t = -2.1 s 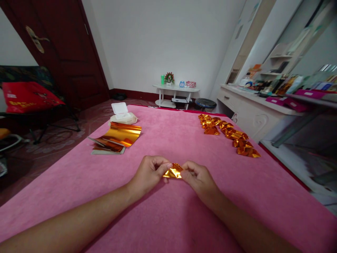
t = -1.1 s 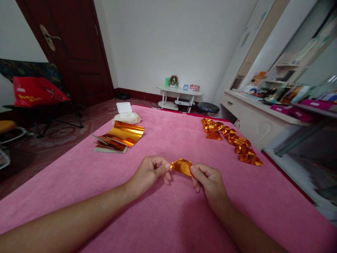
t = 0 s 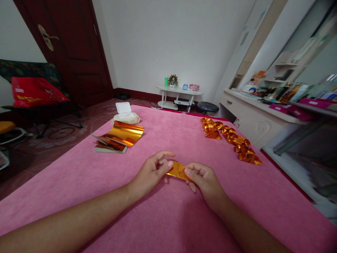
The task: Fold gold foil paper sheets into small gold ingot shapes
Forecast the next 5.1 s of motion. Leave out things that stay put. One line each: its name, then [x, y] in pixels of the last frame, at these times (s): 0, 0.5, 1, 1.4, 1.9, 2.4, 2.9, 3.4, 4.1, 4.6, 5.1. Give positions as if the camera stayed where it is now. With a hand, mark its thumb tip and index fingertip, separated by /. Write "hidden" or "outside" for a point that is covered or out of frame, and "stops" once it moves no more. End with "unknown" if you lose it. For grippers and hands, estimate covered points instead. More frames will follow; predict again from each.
folded gold foil ingot: [179, 171] [175, 166] [173, 167] [179, 150] [181, 138] stops
left hand: [175, 164]/[176, 161] [176, 169]/[179, 165] [177, 173]/[181, 167] [174, 150]/[180, 151] [176, 135]/[175, 139] [176, 133]/[174, 139] [178, 134]/[178, 136] [177, 136]/[177, 140] [177, 133]/[175, 139] stops
right hand: [185, 168]/[184, 174] [190, 166]/[184, 167] [184, 172]/[183, 166] [185, 149]/[182, 149] [187, 138]/[185, 140] [187, 135]/[188, 140] [188, 134]/[188, 141] [188, 134]/[188, 141] [188, 136]/[186, 141] stops

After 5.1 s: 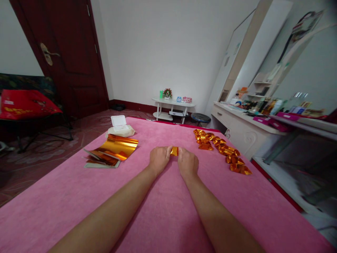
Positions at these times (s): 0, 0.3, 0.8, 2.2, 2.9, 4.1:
folded gold foil ingot: [174, 151] [174, 152] [175, 152] [174, 151] [209, 153] [211, 151]
left hand: [172, 146]/[169, 153] [169, 144]/[168, 155] [170, 147]/[168, 154] [171, 147]/[168, 153] [171, 145]/[169, 155] [182, 202]/[186, 188]
right hand: [181, 149]/[180, 153] [183, 148]/[180, 152] [182, 150]/[182, 153] [182, 151]/[181, 154] [215, 152]/[212, 150] [187, 157]/[189, 153]

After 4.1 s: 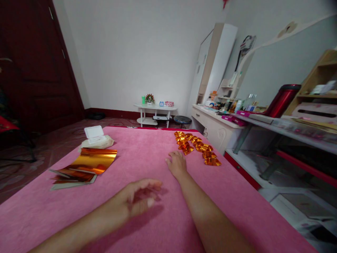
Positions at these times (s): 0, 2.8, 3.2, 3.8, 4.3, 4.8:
gold foil sheet with grey back: [95, 160] [97, 164] [112, 150] [152, 178] stops
left hand: [154, 201]/[162, 188] [81, 175]/[70, 183] [100, 160]/[98, 165] [145, 215]/[152, 215] [134, 187]/[148, 176] [135, 178]/[149, 175]
right hand: [167, 159]/[169, 155] [168, 159]/[168, 156] [162, 155]/[161, 154] [155, 164]/[154, 159] [159, 163]/[156, 160] [165, 164]/[155, 161]

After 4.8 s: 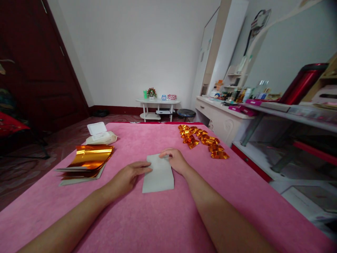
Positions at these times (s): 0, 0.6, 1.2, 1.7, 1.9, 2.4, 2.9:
gold foil sheet with grey back: [158, 174] [157, 174] [155, 171] [156, 164] stops
left hand: [140, 173]/[154, 170] [138, 173]/[152, 168] [138, 173]/[152, 168] [149, 166]/[142, 177] [151, 166]/[144, 170] [154, 168]/[150, 158] [154, 169]/[150, 160]
right hand: [170, 159]/[159, 156] [174, 174]/[154, 168] [161, 178]/[152, 173] [163, 159]/[162, 164] [164, 162]/[165, 163] [164, 162]/[166, 155] [165, 163]/[165, 158]

